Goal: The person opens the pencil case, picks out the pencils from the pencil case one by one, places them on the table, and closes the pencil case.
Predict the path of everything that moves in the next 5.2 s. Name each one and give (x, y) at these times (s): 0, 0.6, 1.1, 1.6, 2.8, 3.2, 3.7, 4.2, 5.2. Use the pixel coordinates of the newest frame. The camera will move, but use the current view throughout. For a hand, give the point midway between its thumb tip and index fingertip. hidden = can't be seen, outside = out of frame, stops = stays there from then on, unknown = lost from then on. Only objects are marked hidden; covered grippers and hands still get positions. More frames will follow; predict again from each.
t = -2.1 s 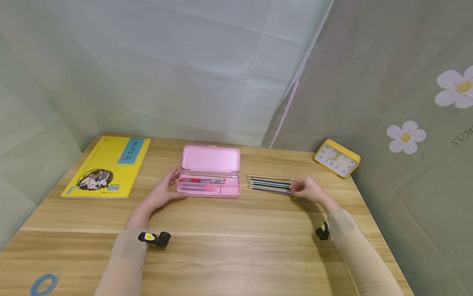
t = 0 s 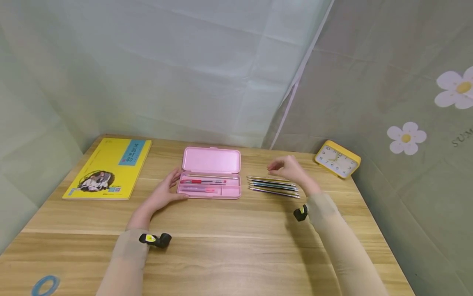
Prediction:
right hand: (260, 172) (231, 164) (222, 176) (220, 180) (217, 180) (218, 180) (218, 181) (219, 180) (219, 177)

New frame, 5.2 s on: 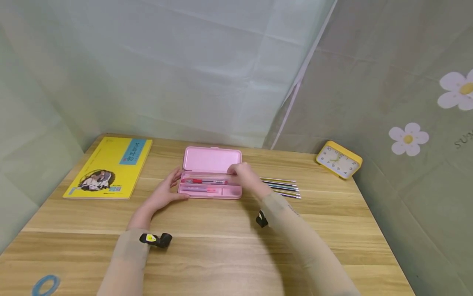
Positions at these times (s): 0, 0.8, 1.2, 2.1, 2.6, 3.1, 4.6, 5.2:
pale striped pencil: (214, 173) (241, 170) (267, 178) (275, 195) stops
right hand: (220, 177) (252, 172) (272, 181) (286, 197) (286, 198) (285, 198) (285, 198) (268, 181)

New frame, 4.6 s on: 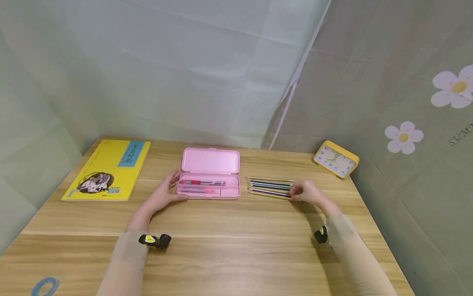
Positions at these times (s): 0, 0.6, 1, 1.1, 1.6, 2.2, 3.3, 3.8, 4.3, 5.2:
right hand: (283, 198) (266, 181) (250, 167) (246, 164) (234, 159) (230, 159) (231, 163) (228, 176) (227, 181) (225, 184)

